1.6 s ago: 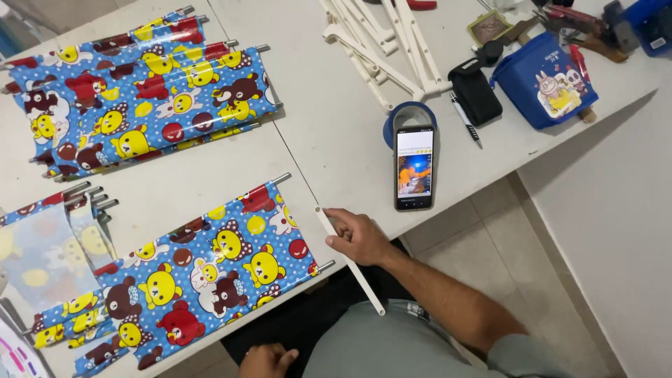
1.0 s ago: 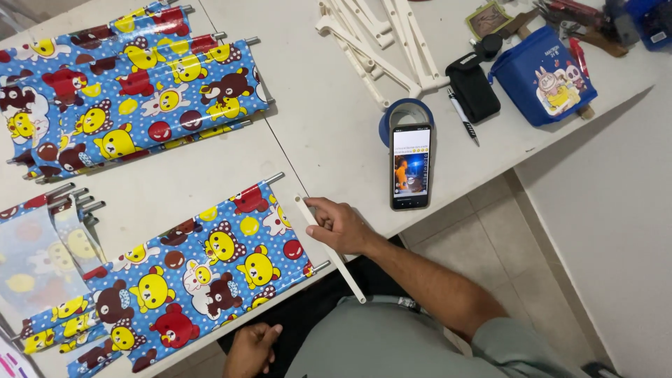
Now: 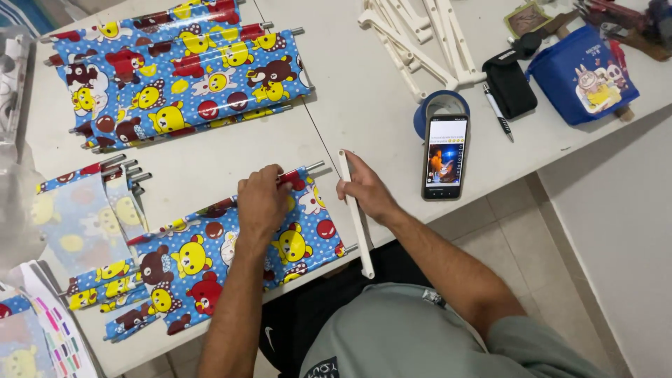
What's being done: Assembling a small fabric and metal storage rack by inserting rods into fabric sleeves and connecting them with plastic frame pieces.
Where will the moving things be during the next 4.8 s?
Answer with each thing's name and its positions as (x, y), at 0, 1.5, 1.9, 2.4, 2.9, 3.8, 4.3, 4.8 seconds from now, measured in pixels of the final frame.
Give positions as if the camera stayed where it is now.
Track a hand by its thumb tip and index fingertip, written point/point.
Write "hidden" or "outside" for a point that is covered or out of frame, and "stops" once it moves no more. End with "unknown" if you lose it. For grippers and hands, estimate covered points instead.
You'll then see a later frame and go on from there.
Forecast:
white plastic frame bar: (355, 214) (314, 205) (293, 212) (328, 202) (359, 204) (374, 215) (369, 216) (363, 215)
blue cartoon fabric panel with rods: (236, 247) (242, 239) (242, 239) (243, 240) (244, 244) (251, 244) (251, 246) (245, 253)
left hand: (288, 184)/(281, 176) (287, 178)/(285, 169) (285, 178)/(283, 169) (281, 182)/(281, 170) (293, 172)/(284, 172) (310, 175)/(305, 174) (317, 178)/(312, 178) (316, 174)/(312, 179)
right hand: (341, 183)/(337, 152) (393, 199)/(350, 227) (344, 235)/(323, 182) (344, 225)/(328, 212) (354, 202)/(341, 161) (356, 175)/(344, 150) (349, 172)/(341, 153) (346, 174)/(342, 156)

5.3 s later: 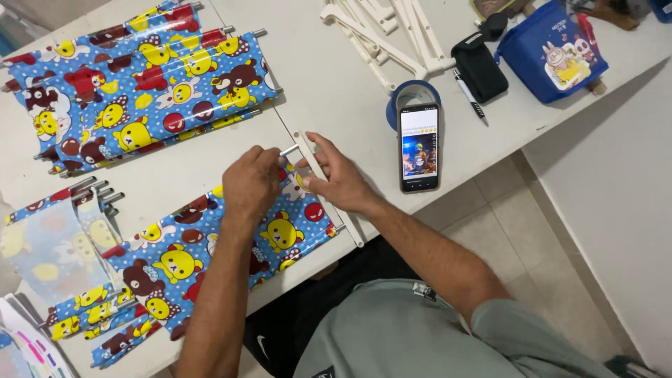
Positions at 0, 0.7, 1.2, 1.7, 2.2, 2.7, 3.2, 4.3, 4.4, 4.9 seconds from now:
white plastic frame bar: (329, 191) (320, 172) (324, 187) (316, 192) (321, 188) (334, 201) hidden (218, 303) (188, 322) (162, 258)
blue cartoon fabric panel with rods: (226, 244) (220, 232) (226, 242) (223, 247) (228, 241) (205, 235) (225, 153) (237, 157) (241, 186) (251, 207)
left hand: (280, 159)/(279, 155) (337, 237)/(335, 225) (347, 240)/(338, 231) (346, 235)/(338, 231) (344, 235)/(342, 235) (310, 259)/(309, 254) (242, 263)/(238, 258) (144, 256)/(149, 240) (128, 243)/(140, 241) (169, 196)/(158, 187)
right hand: (309, 181)/(311, 134) (340, 211)/(336, 184) (336, 209)/(329, 180) (330, 206)/(325, 180) (332, 210)/(329, 180) (338, 237)/(337, 194) (313, 196)/(312, 155) (300, 232)/(294, 215) (299, 247)/(293, 234) (349, 267)/(331, 254)

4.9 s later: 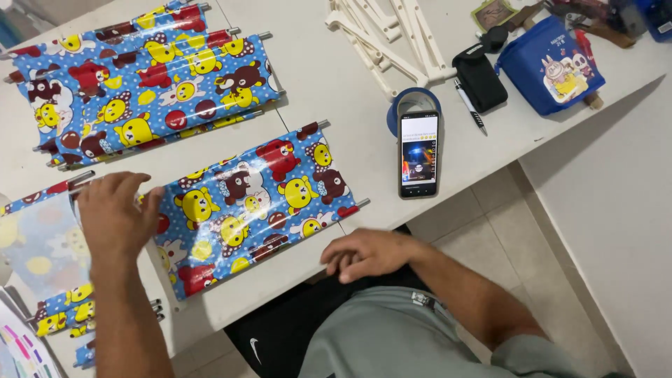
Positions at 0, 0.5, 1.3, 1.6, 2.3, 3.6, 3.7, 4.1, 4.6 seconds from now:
blue cartoon fabric panel with rods: (250, 205) (250, 205) (250, 205) (250, 205) (250, 205) (230, 230) stops
white plastic frame bar: (378, 45) (375, 42) (483, 51) (454, 115) (464, 102) (351, 197) (351, 198) (347, 198) (343, 195)
left hand: (164, 190)/(152, 180) (277, 256)/(271, 242) (293, 255)/(292, 243) (294, 257)/(293, 247) (272, 210)/(272, 202) (244, 176)/(240, 174) (242, 176)/(238, 174) (240, 178)/(236, 179) (239, 176)/(234, 181)
right hand: (341, 270)/(324, 256) (401, 60)/(399, 46) (442, 40)/(428, 27) (438, 132)/(460, 86) (447, 114)/(472, 71) (337, 159)/(326, 134) (337, 161)/(326, 136) (332, 161)/(322, 138) (327, 163)/(316, 138)

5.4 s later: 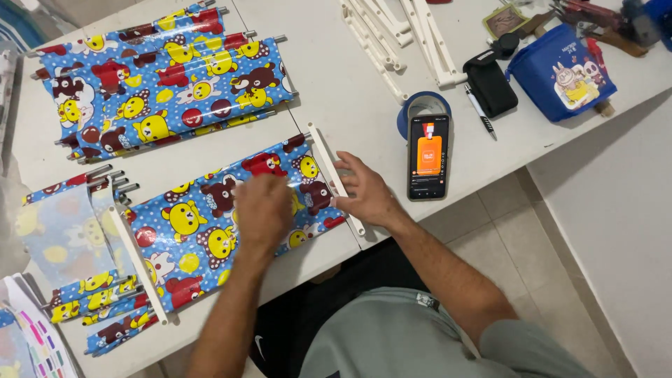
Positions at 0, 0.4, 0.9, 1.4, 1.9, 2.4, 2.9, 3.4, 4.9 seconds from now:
white plastic frame bar: (139, 265) (139, 265) (139, 265) (139, 265) (139, 265) (139, 265) (139, 265) (139, 265) outside
blue cartoon fabric panel with rods: (239, 218) (235, 220) (234, 222) (230, 224) (229, 223) (228, 222) (228, 225) (228, 225) (187, 253)
left hand: (288, 190)/(287, 183) (347, 224)/(343, 220) (349, 221)/(345, 221) (366, 230)/(342, 220) (368, 231)/(346, 223) (367, 230)/(346, 222) (367, 228)/(346, 220) (359, 224)/(347, 221) (141, 361)/(139, 362)
right hand: (332, 205)/(340, 153) (346, 208)/(346, 177) (349, 194)/(345, 176) (349, 196)/(350, 184) (348, 195)/(355, 186) (348, 192)/(357, 185) (348, 190)/(357, 184) (349, 191)/(360, 184) (348, 198)/(335, 179)

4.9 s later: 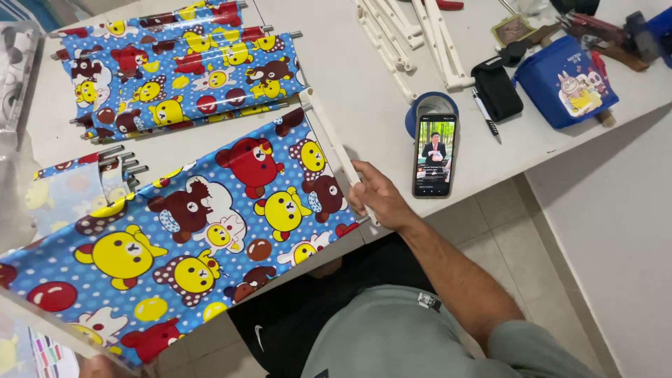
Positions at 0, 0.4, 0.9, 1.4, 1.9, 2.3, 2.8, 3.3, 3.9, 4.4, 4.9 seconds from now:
white plastic frame bar: (58, 332) (44, 290) (13, 300) (18, 355) outside outside outside outside (225, 26) (220, 32) (221, 32)
blue cartoon fabric panel with rods: (194, 233) (204, 223) (202, 215) (234, 231) (238, 249) (197, 235) (161, 119) (244, 102) (260, 111) (256, 117) (255, 112)
white plastic frame bar: (339, 158) (348, 140) (358, 131) (360, 152) (372, 175) (365, 175) (271, 202) (268, 186) (273, 179) stops
left hand: (141, 339)/(139, 341) (145, 345)/(112, 342) (140, 330)/(120, 336) (8, 315)/(11, 267) outside/(15, 311) outside (166, 205)/(156, 201) (220, 198)/(219, 202) (227, 203)/(226, 206) stops
right hand: (355, 185)/(342, 168) (362, 183)/(356, 193) (363, 175)/(362, 188) (357, 145)/(349, 110) (366, 127)/(368, 124) (375, 94)/(378, 100) (319, 154)/(320, 143) (306, 156)/(308, 151) (308, 161)/(313, 155) (302, 164)/(307, 158) (300, 162)/(305, 156)

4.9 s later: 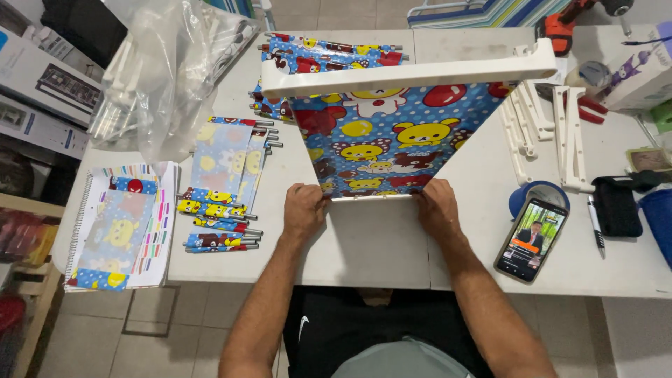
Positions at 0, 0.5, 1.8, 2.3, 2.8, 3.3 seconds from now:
white plastic frame bar: (407, 75) outside hidden hidden outside (456, 9)
blue cartoon fabric panel with rods: (386, 140) (348, 99) outside (600, 111) (532, 128) (444, 97)
white plastic frame bar: (373, 197) (366, 209) outside (539, 251) (483, 238) (429, 174)
stack of blue cartoon fabric panels with rods: (315, 58) (315, 58) (315, 58) (347, 80) (345, 86) (320, 85)
left hand: (324, 201)/(322, 201) (318, 200)/(313, 205) (371, 220)/(367, 211) (379, 93)/(391, 62) (354, 81)/(363, 56) (353, 97)/(352, 94)
right hand: (407, 192)/(409, 190) (412, 201)/(413, 202) outside (621, 258)/(635, 242) (565, 218)/(570, 210) (479, 162)/(483, 156)

